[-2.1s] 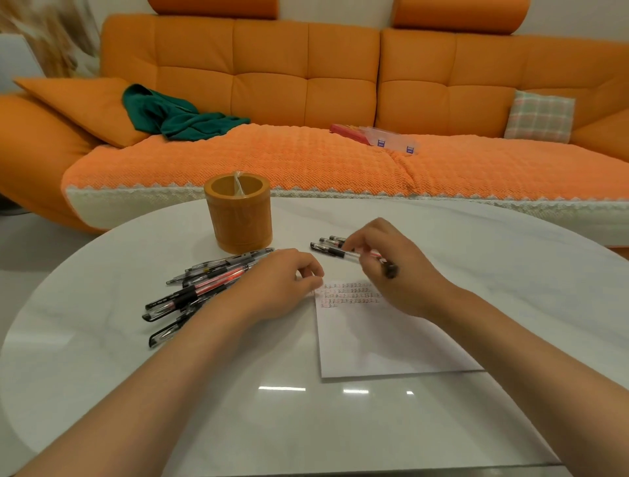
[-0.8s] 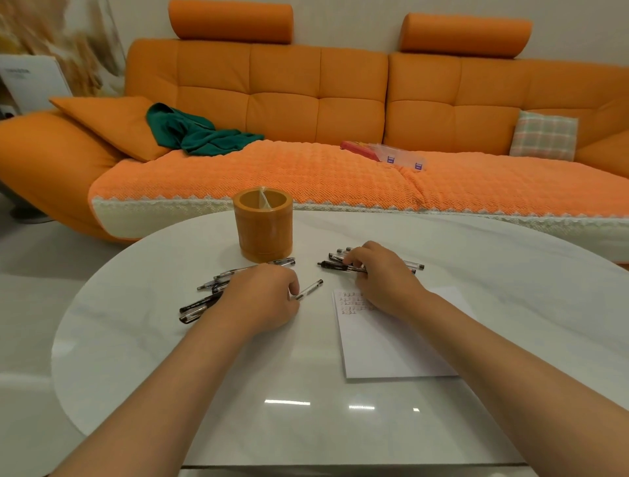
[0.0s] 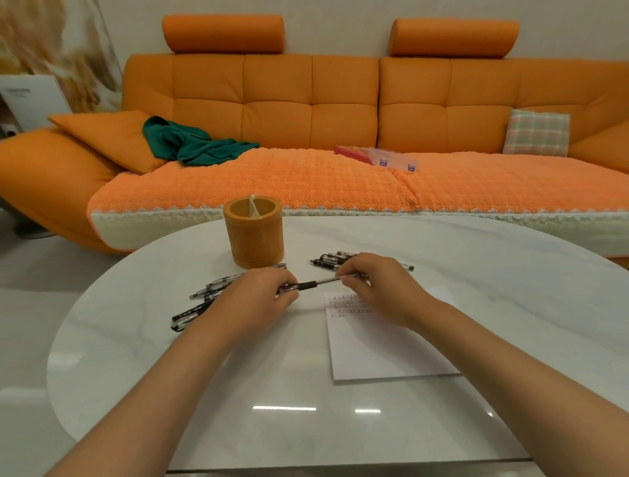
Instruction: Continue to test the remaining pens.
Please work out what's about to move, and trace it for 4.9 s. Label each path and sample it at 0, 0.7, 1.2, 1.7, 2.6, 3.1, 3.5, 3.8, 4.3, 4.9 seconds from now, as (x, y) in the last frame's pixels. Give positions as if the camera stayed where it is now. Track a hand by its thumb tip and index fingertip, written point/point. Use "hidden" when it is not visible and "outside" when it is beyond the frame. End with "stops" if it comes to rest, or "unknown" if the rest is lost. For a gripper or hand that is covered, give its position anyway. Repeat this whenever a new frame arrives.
black capped gel pen: (313, 284) (376, 292) (384, 291) (381, 283) (390, 293) (387, 297) (389, 300) stops
clear pen cap with black clip: hidden (343, 292) (333, 288) (319, 292) stops
left hand: (300, 289)/(303, 284) (336, 289)/(341, 287) (336, 287)/(339, 287) (314, 286)/(317, 286) (341, 299)/(336, 282) (348, 301)/(336, 280) stops
right hand: (344, 276)/(336, 276) (355, 294)/(345, 290) (339, 285)/(339, 292) (367, 281)/(353, 285) (355, 308)/(363, 307) (351, 311)/(364, 309) (353, 313)/(365, 310) stops

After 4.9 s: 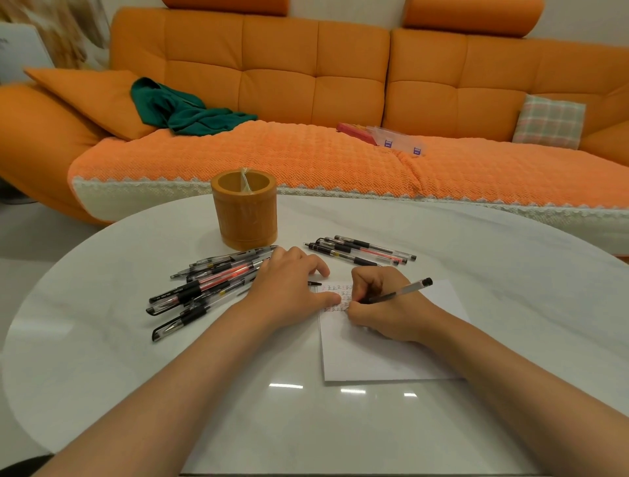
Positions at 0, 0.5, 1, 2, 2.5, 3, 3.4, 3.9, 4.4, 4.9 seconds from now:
black capped gel pen: (391, 294) (392, 274) (378, 279) (373, 285) (369, 276) (349, 258) (348, 259) (343, 257) stops
black gel pen with pale barrel: (195, 313) (195, 313) (195, 313) (195, 313) (195, 313) (206, 307) (214, 302) (218, 307) (267, 290) (352, 283)
clear pen cap with black clip: (313, 283) (311, 283) (310, 280) (337, 303) (335, 274) (314, 248) hidden hidden hidden hidden
left hand: (344, 293)/(331, 267) (336, 280)/(331, 266) (309, 276)/(314, 275) (350, 290)/(348, 295) (331, 263)/(332, 272) (278, 260)/(280, 249) (240, 292)/(233, 284) (226, 298)/(242, 290) (257, 293)/(262, 283) (306, 281)/(313, 279)
right hand: (349, 307)/(363, 305) (360, 273)/(346, 269) (370, 259)/(353, 252) (325, 306)/(369, 301) (334, 288)/(344, 277) (360, 258)/(349, 253) (331, 260)/(321, 245) (253, 299)/(241, 289) (308, 277)/(297, 274) (328, 279)/(323, 281)

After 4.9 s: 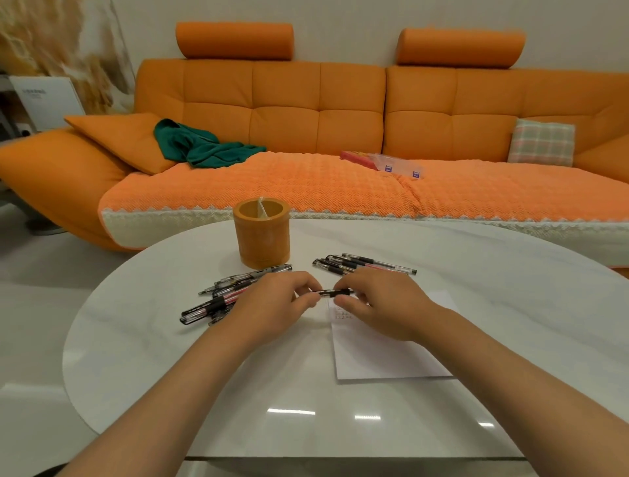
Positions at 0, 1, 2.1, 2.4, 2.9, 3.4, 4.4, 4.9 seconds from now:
black gel pen with pale barrel: (358, 292) (389, 286) (392, 284) (394, 296) (394, 298) (395, 299) (393, 302) (402, 290)
left hand: (318, 293)/(324, 291) (341, 285)/(345, 285) (346, 304)/(338, 286) (352, 303)/(342, 285) stops
right hand: (337, 290)/(333, 294) (345, 286)/(348, 293) (367, 303)/(358, 299) (360, 313)/(367, 310) (357, 313)/(369, 312) (359, 313)/(371, 312) (357, 317)/(369, 317) (366, 302)/(374, 302)

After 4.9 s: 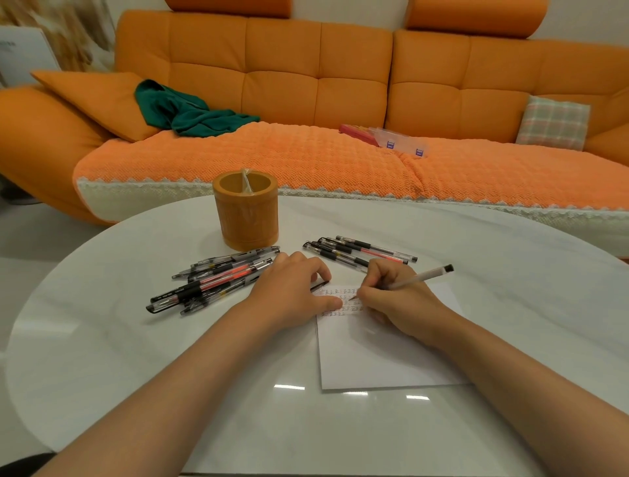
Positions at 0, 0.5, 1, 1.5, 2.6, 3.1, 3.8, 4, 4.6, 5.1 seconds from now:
black gel pen with pale barrel: (403, 282) (385, 268) (376, 273) (374, 279) (346, 262) (339, 260) stops
retractable clear pen: (222, 293) (222, 293) (222, 293) (222, 293) hidden (234, 284) (237, 294) (252, 277) (318, 284) (360, 288)
clear pen cap with black clip: (319, 285) (312, 283) (312, 266) (326, 276) (312, 254) (306, 249) hidden hidden hidden hidden
left hand: (345, 297)/(334, 273) (323, 286)/(323, 277) (321, 272)/(323, 260) (338, 282)/(343, 275) (311, 247)/(312, 246) (249, 271)/(247, 264) (257, 276)/(257, 277) (265, 276)/(262, 266) (309, 292)/(308, 283) (325, 288)/(327, 280)
right hand: (360, 292)/(370, 294) (376, 261)/(353, 246) (354, 274)/(344, 267) (348, 278)/(339, 261) (351, 266)/(341, 255) (348, 257)/(342, 253) (268, 284)/(255, 277) (283, 266)/(270, 266) (325, 288)/(325, 285) (321, 297)/(355, 301)

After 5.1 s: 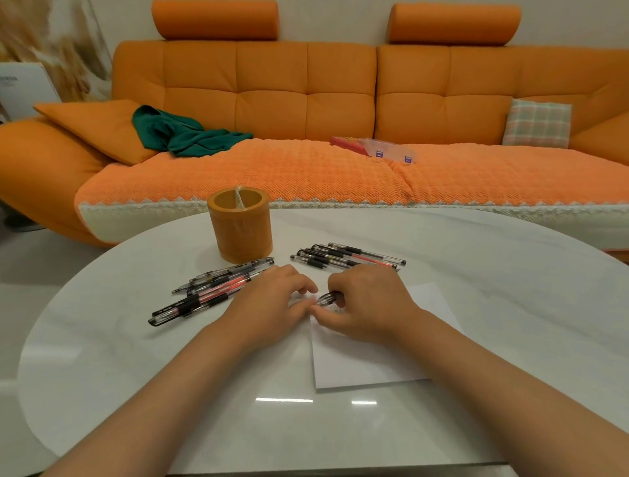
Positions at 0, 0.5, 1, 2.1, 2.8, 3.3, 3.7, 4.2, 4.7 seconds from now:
retractable clear pen: (346, 291) (378, 266) (374, 284) (377, 296) stops
left hand: (317, 295)/(320, 287) (324, 303)/(320, 284) (322, 303)/(319, 277) (336, 304)/(321, 278) stops
right hand: (313, 303)/(346, 305) (361, 248)/(350, 250) (343, 302)/(347, 303) (341, 310)/(354, 308) (341, 309)/(355, 309) (342, 309)/(356, 309) (343, 307)/(352, 309) (346, 308)/(359, 309) (345, 310)/(358, 310)

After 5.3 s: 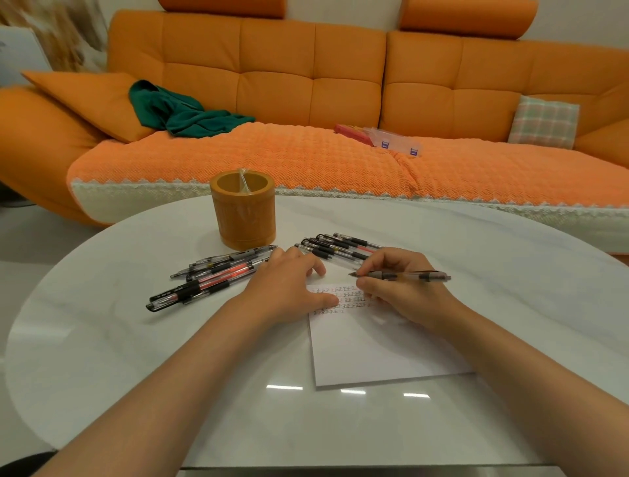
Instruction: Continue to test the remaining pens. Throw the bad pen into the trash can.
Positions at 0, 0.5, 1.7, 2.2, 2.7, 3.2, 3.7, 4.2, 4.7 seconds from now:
retractable clear pen: (401, 275) (385, 288) outside outside hidden hidden hidden hidden hidden
black capped gel pen: (208, 291) (208, 291) (208, 291) (208, 291) (208, 291) (208, 291) (222, 282) (238, 281) (289, 270)
red-ink gel pen: (210, 281) (210, 281) (210, 281) (210, 281) (210, 281) (210, 281) (210, 281) (233, 275) (277, 278)
left hand: (339, 296)/(327, 269) (339, 292)/(327, 278) outside outside outside/(608, 315) (372, 272)/(369, 254) (235, 281)/(242, 268) (254, 278)/(260, 255) (284, 276)/(289, 256)
right hand: (358, 279)/(361, 278) (346, 294)/(392, 298) outside outside outside (396, 276)/(379, 281) (266, 271)/(256, 267) (284, 265)/(280, 268) (329, 250)/(325, 264)

